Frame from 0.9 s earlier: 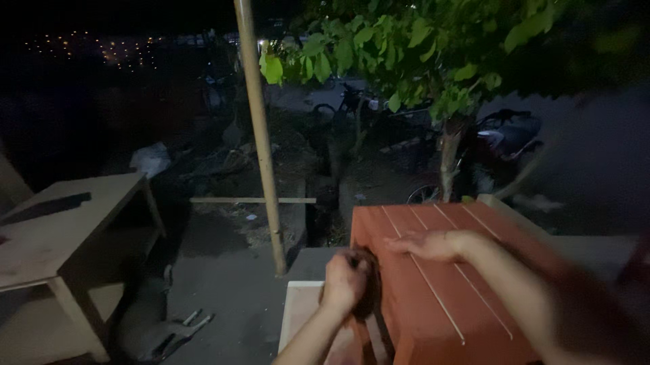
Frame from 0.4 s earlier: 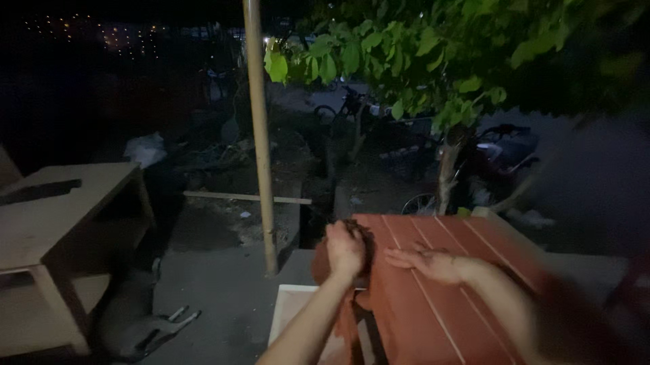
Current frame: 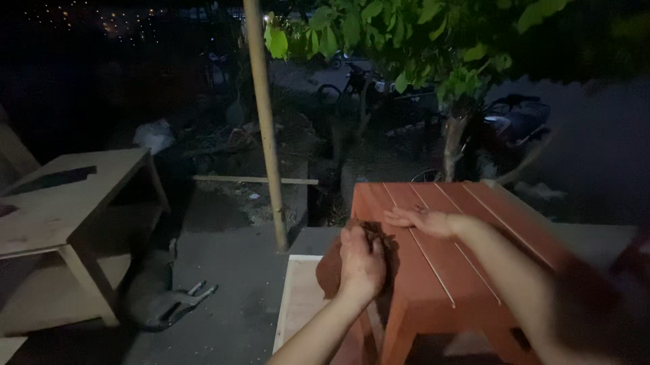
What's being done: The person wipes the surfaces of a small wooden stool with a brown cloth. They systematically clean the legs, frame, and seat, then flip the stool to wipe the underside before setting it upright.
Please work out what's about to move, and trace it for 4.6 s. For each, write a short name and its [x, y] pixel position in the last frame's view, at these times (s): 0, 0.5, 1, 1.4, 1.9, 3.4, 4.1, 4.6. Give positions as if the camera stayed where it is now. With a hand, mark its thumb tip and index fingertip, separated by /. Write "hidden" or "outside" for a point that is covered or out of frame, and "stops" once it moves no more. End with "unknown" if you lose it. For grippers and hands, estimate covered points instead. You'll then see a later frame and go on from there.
brown cloth: [350, 260] [363, 265] [338, 214] [343, 192] [388, 164] [365, 199] [390, 283] [429, 308]
left hand: [375, 241]/[367, 234] [369, 243]/[361, 240] [344, 187]/[337, 187] [339, 159]/[347, 167] [355, 153]/[361, 155] [300, 215]/[307, 217] [335, 204]/[343, 208] [330, 206]/[339, 208]
right hand: [399, 211]/[384, 214] [384, 219]/[377, 214] [387, 232]/[379, 233] [386, 218]/[393, 174] [413, 167]/[412, 146] [361, 207]/[357, 185] [407, 313]/[380, 277] [460, 335]/[415, 309]

